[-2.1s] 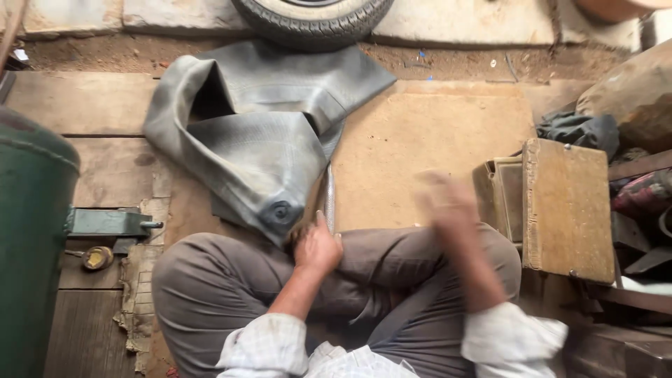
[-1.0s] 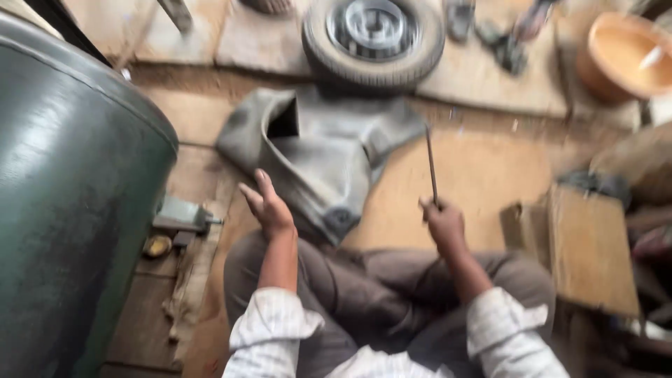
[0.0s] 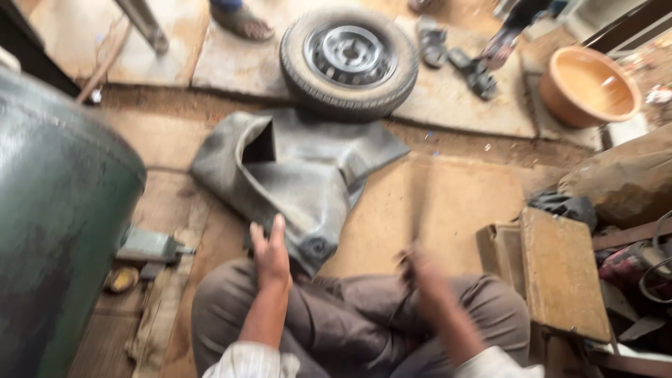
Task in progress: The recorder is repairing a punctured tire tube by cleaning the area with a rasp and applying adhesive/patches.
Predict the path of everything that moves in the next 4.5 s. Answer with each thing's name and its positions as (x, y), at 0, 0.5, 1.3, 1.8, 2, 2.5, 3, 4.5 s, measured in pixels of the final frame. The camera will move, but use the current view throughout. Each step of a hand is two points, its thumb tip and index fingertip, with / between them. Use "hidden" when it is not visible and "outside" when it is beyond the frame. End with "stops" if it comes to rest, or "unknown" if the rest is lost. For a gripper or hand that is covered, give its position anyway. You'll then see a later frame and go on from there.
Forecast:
flat metal rasp: (417, 215) (416, 224) (359, 266) (318, 200) (349, 253) (332, 224) (321, 203) (344, 259)
gray rubber inner tube: (297, 181) (297, 181) (291, 172) (287, 167) stops
left hand: (277, 221)/(255, 223) (307, 231)/(259, 221) (306, 232)/(310, 238) (303, 230)/(309, 242) (301, 230)/(307, 238) (304, 230)/(310, 242) (303, 230)/(307, 245) (308, 231)/(311, 230)
right hand: (412, 247)/(402, 259) (416, 250)/(402, 251) (380, 303)/(378, 275) (335, 238)/(336, 215) (371, 289)/(367, 264) (349, 260)/(349, 235) (335, 242)/(335, 219) (366, 295)/(362, 266)

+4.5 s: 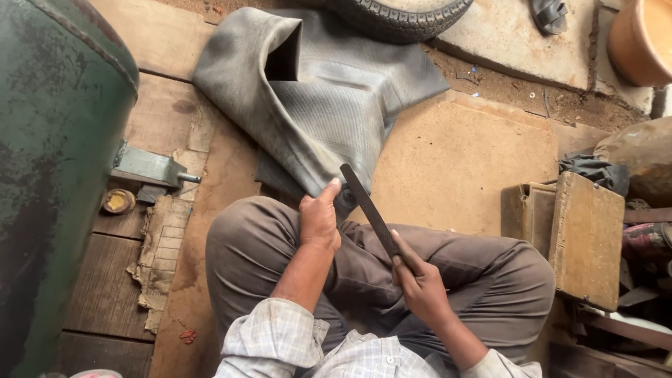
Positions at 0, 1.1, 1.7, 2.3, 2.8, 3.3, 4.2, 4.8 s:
flat metal rasp: (373, 216) (378, 206) (365, 203) (377, 183) (362, 161) (362, 176) (378, 218) (380, 213)
right hand: (393, 257)/(392, 226) (398, 250)/(396, 219) (383, 238)/(380, 212) (387, 222)/(387, 231) (373, 197)/(373, 212) (376, 206)/(377, 223) (397, 253)/(397, 271) (397, 250)/(398, 267)

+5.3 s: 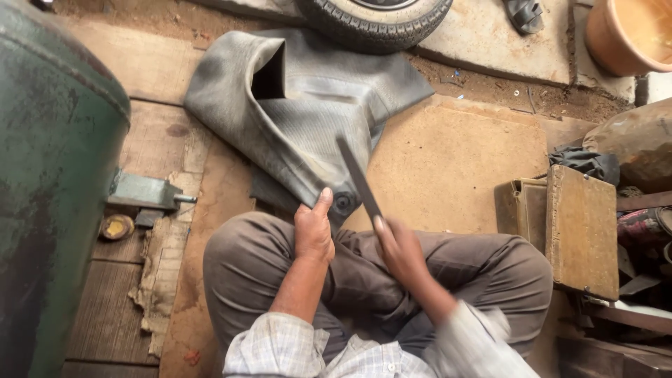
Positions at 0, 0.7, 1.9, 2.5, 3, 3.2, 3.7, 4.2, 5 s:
flat metal rasp: (362, 189) (375, 227) (368, 222) (369, 230) (362, 193) (367, 242) (365, 234) (363, 201) (365, 241)
left hand: (326, 190)/(328, 184) (331, 188)/(334, 188) (330, 192)/(335, 196) (329, 193)/(335, 194) (329, 193)/(333, 192) (320, 190)/(330, 187) (318, 190)/(326, 188) (320, 188)/(329, 198) (320, 188)/(327, 205)
right hand: (378, 221)/(380, 241) (394, 258)/(396, 277) (392, 257)/(395, 278) (391, 262)/(394, 284) (380, 227)/(384, 249) (386, 278)/(389, 301) (380, 266)/(382, 286) (379, 236)/(381, 257) (380, 273)/(383, 294)

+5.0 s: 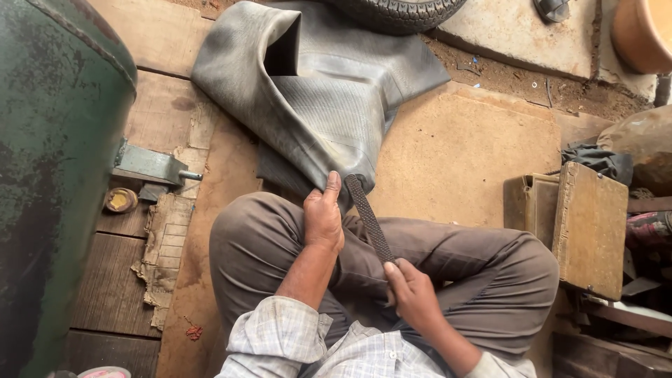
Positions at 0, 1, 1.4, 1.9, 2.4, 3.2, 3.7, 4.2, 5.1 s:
flat metal rasp: (374, 228) (365, 182) (350, 167) (364, 206) (392, 183) (380, 185) (390, 205) (364, 166) (389, 184)
left hand: (332, 171)/(338, 189) (333, 173)/(340, 190) (335, 173)/(333, 198) (329, 174)/(340, 174) (332, 164)/(337, 162) (349, 173)/(346, 165) (350, 198)/(342, 192) (351, 197)/(341, 195) (350, 194)/(348, 185)
right hand: (388, 261)/(389, 281) (381, 220)/(384, 232) (362, 204)/(368, 214) (380, 243)/(385, 259) (404, 216)/(399, 230) (394, 216)/(392, 233) (402, 240)/(399, 253) (369, 200)/(367, 220) (397, 217)/(392, 234)

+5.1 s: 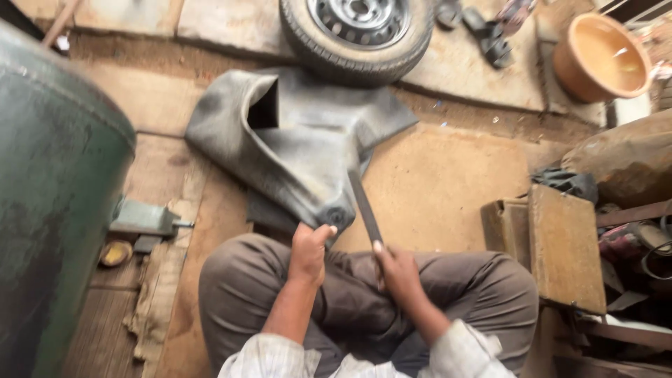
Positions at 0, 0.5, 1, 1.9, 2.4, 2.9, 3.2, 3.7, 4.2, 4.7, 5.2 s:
flat metal rasp: (368, 215) (385, 228) (371, 213) (350, 233) (347, 238) (348, 247) (341, 195) (341, 195) (349, 211) (357, 239) (367, 192)
left hand: (330, 228)/(328, 220) (324, 223)/(324, 219) (331, 232)/(327, 228) (333, 234)/(327, 234) (333, 236)/(328, 233) (330, 236)/(320, 236) (331, 237)/(329, 231) (337, 234)/(339, 228) (337, 230)/(339, 229) (336, 233)/(338, 225) (332, 231)/(330, 229)
right hand: (378, 246)/(376, 263) (395, 244)/(380, 258) (379, 250)/(373, 268) (361, 260)/(359, 273) (355, 267)/(354, 247) (356, 278)/(360, 249) (340, 226)/(346, 199) (347, 222)/(352, 197) (355, 239)/(358, 212) (368, 271)/(369, 245) (382, 229)/(387, 208)

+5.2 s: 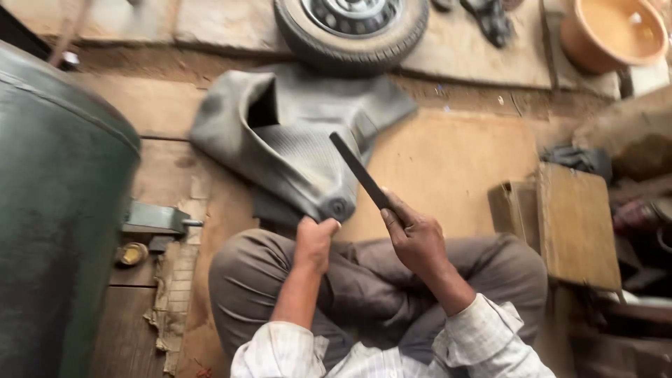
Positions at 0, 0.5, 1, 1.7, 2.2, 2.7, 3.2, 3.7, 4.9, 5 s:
flat metal rasp: (368, 183) (376, 210) (373, 210) (341, 181) (337, 175) (347, 195) (358, 218) (372, 225) stops
left hand: (336, 223)/(335, 221) (334, 221)/(327, 221) (340, 221)/(341, 213) (338, 222)/(340, 215) (339, 221)/(342, 217) (338, 221)/(340, 218) (338, 223)/(340, 215) (339, 226)/(342, 216) (331, 210)/(333, 213) (332, 210)/(335, 213)
right hand: (385, 218)/(389, 198) (392, 240)/(380, 238) (385, 241)/(379, 241) (352, 213)/(353, 187) (350, 205)/(350, 183) (357, 224)/(359, 197) (368, 248)/(369, 220) (381, 251)/(381, 232) (376, 239)/(369, 225) (376, 240)/(369, 226)

